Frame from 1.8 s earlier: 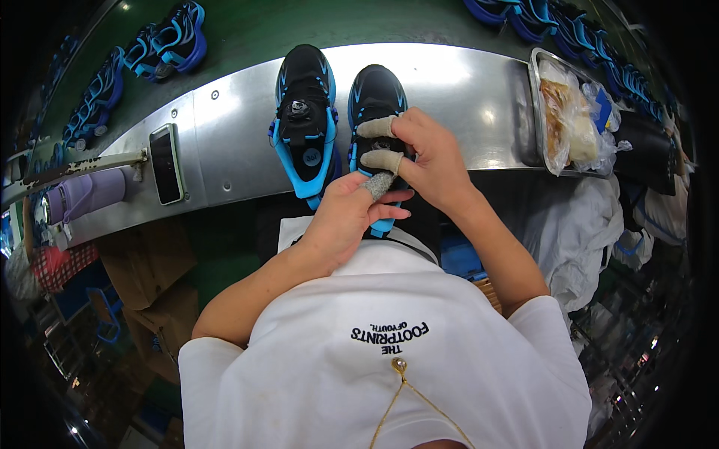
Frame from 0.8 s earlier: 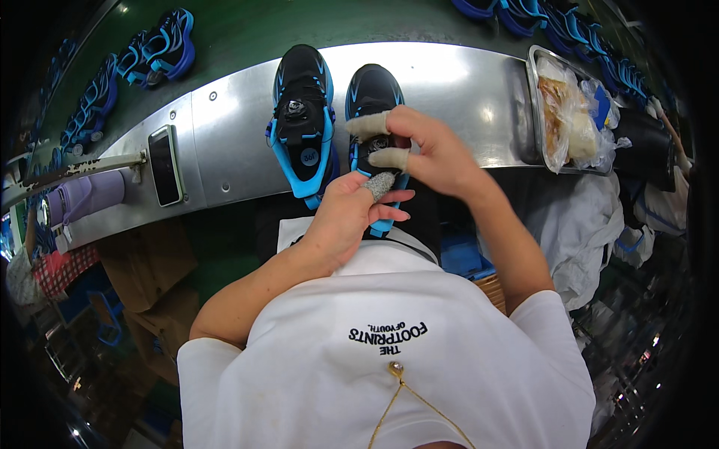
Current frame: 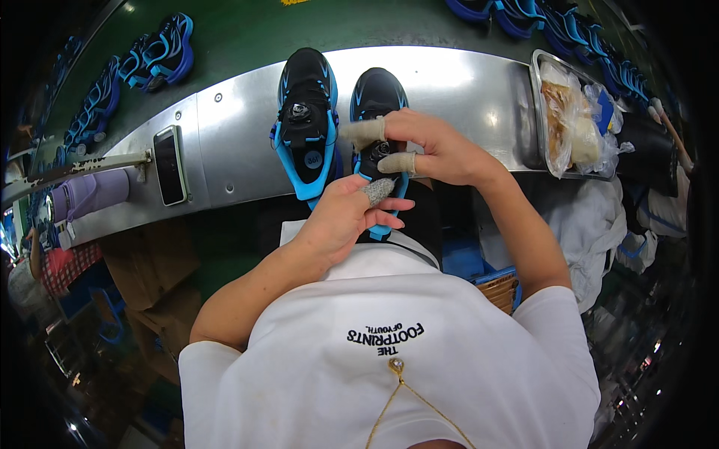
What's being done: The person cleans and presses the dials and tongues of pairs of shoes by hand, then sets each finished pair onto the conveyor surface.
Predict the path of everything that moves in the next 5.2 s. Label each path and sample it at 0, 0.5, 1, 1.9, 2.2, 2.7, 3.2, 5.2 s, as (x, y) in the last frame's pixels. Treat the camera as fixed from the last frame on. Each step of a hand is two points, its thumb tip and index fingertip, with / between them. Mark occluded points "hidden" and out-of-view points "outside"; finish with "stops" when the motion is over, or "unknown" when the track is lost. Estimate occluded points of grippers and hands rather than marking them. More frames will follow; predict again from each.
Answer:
black and blue dial shoe: (306, 125) (306, 125) (306, 125) (313, 135) (315, 135) (316, 136) (319, 136) (317, 128)
left hand: (384, 181)/(398, 185) (388, 182)/(402, 186) (351, 171)/(358, 163) (309, 134)/(319, 104) (317, 135)/(318, 101) (312, 129)/(310, 97) (316, 131)/(303, 107) (309, 136)/(314, 106)
right hand: (386, 162)/(356, 121) (391, 165)/(364, 132) (371, 109)/(366, 80) (275, 72)/(280, 58) (276, 73)/(280, 60) (275, 73)/(280, 59) (278, 72)/(280, 60) (319, 105)/(310, 82)

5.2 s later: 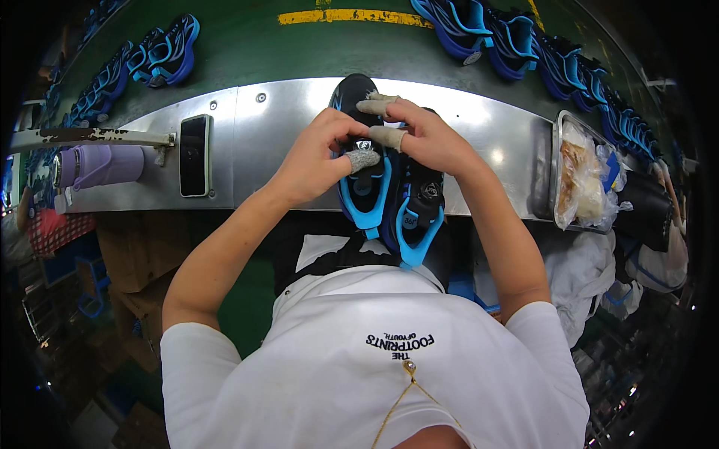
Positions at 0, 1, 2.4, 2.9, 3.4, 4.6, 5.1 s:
black and blue dial shoe: (362, 155) (223, 39) stops
black and blue dial shoe: (453, 28) (453, 28) (351, 104) (358, 138) (364, 140) (372, 136) (374, 133)
black and blue dial shoe: (509, 45) (509, 45) (423, 94) (426, 166) (427, 174) (431, 172) (432, 163)
left hand: (360, 163)/(370, 134) (371, 210)/(380, 179) (365, 145)/(341, 113) (346, 120)/(354, 92) (352, 166)/(382, 142) (378, 133)/(392, 118) (363, 134)/(386, 114)
right hand: (376, 135)/(366, 109) (413, 122)/(403, 101) (397, 152)/(401, 134) (433, 159)/(432, 129) (426, 193)/(420, 164) (403, 196)/(404, 155) (432, 169)/(423, 151)

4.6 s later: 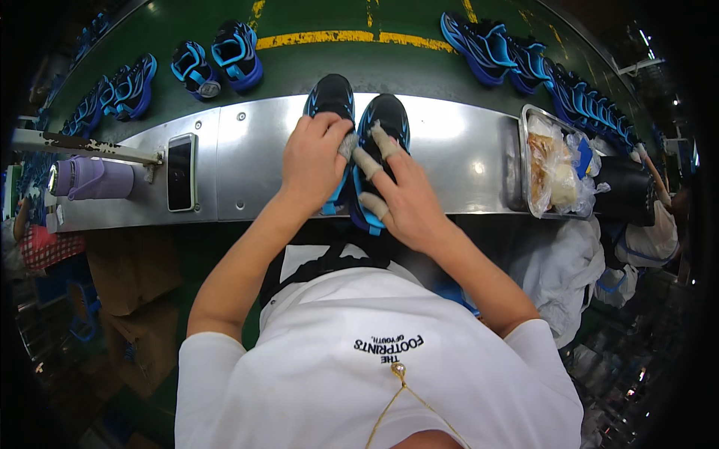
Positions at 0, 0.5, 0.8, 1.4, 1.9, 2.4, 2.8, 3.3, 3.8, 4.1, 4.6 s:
black and blue dial shoe: (330, 140) (333, 138) (333, 138) (334, 137) (332, 135) (332, 135) (332, 135) (332, 135) (338, 147) (340, 148) (345, 147)
black and blue dial shoe: (380, 161) (382, 156) (385, 157) (392, 165) (396, 166) (395, 167) (396, 168) stops
left hand: (338, 139)/(349, 123) (324, 141)/(344, 121) (323, 144)/(344, 116) (331, 138)/(345, 119) (389, 196)/(398, 194) (388, 197)/(397, 191) (388, 196)/(397, 190) (387, 193)/(394, 198) (331, 143)/(339, 119) (335, 143)/(344, 117) (341, 141)/(352, 117)
right hand: (365, 194)/(360, 154) (390, 166)/(380, 150) (390, 168)/(379, 144) (393, 175)/(383, 143) (399, 187)/(384, 153) (398, 178)/(388, 144) (397, 181)/(386, 147) (402, 166)/(401, 128) (322, 89)/(326, 73) (318, 94)/(320, 79) (321, 94)/(320, 81)

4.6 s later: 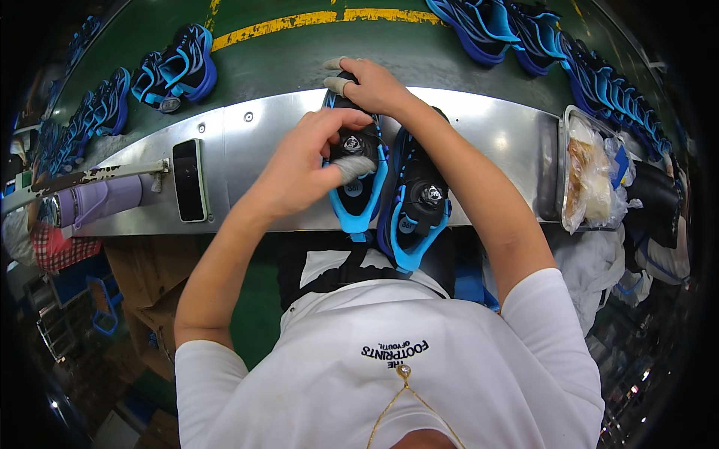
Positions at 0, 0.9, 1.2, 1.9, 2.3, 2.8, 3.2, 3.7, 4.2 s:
black and blue dial shoe: (356, 155) (361, 157) (362, 157) (361, 140) stops
black and blue dial shoe: (418, 193) (418, 193) (418, 193) (431, 182) (436, 184) (437, 185) (443, 190) (443, 189) (456, 192)
left hand: (351, 159)/(363, 128) (373, 163)/(357, 124) (369, 167)/(380, 141) (427, 222)/(437, 223) (427, 217)/(439, 214) (429, 218)/(442, 213) (419, 214)/(427, 198) (434, 203)/(424, 185) (437, 199)/(453, 171)
right hand: (326, 85)/(325, 67) (329, 88)/(329, 72) (329, 88)/(328, 71) (442, 210)/(419, 178) (439, 204)/(424, 179) (428, 198)/(424, 170) (451, 200)/(467, 141) (421, 214)/(435, 151) (462, 214)/(461, 151)

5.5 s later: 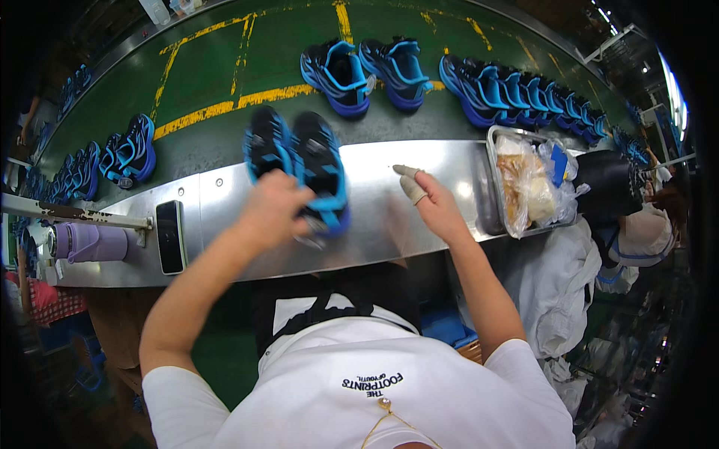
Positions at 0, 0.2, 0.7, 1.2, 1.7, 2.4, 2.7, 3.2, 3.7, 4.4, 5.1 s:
black and blue dial shoe: (270, 157) (198, 107) (171, 123) stops
black and blue dial shoe: (320, 172) (232, 109) (208, 118) stops
black and blue dial shoe: (335, 76) (335, 76) (335, 76) (292, 198) (304, 208) (309, 203) (311, 202) (313, 199) (318, 198) (321, 203) (326, 200)
black and blue dial shoe: (393, 73) (393, 73) (393, 73) (393, 73) (357, 200) (361, 209) (366, 217) (362, 212) (378, 215) (375, 220) (383, 219)
left hand: (301, 223)/(304, 201) (219, 145)/(222, 126) (267, 212)/(277, 191) (296, 214)/(275, 185) (302, 209)/(314, 187) (316, 219)/(333, 201) (339, 239)/(334, 200) (358, 238)/(334, 187) (349, 220)/(346, 182) (339, 211)/(339, 180) (328, 197)/(335, 183)
right hand: (399, 184)/(394, 169) (400, 130)/(402, 99) (355, 104)/(344, 83) (350, 261)/(333, 233) (369, 190)/(360, 165) (375, 215)/(360, 193) (382, 232)/(365, 208) (368, 198)/(362, 175) (375, 232)/(366, 215) (375, 244)/(367, 209) (392, 227)/(380, 211)

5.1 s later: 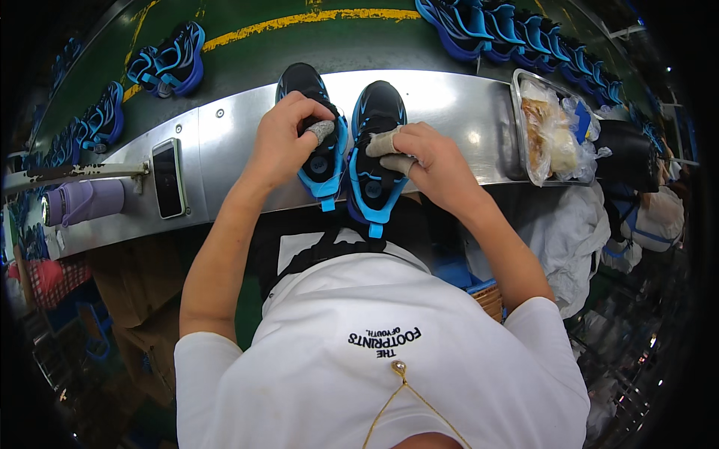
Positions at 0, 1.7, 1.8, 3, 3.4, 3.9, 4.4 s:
black and blue dial shoe: (377, 155) (390, 150) (390, 150) (392, 151) (393, 151) (394, 162) (394, 162)
left hand: (316, 132)/(323, 117) (395, 179)/(408, 177) (396, 180)/(408, 178) (396, 183)/(408, 177) (396, 179)/(409, 180) (323, 129)/(322, 113) (324, 138)/(333, 114)
right hand: (388, 165)/(374, 146) (394, 164)/(382, 132) (392, 166)/(382, 132) (396, 167)/(386, 143) (397, 166)/(384, 134) (355, 76)/(355, 62) (296, 79)/(302, 65)

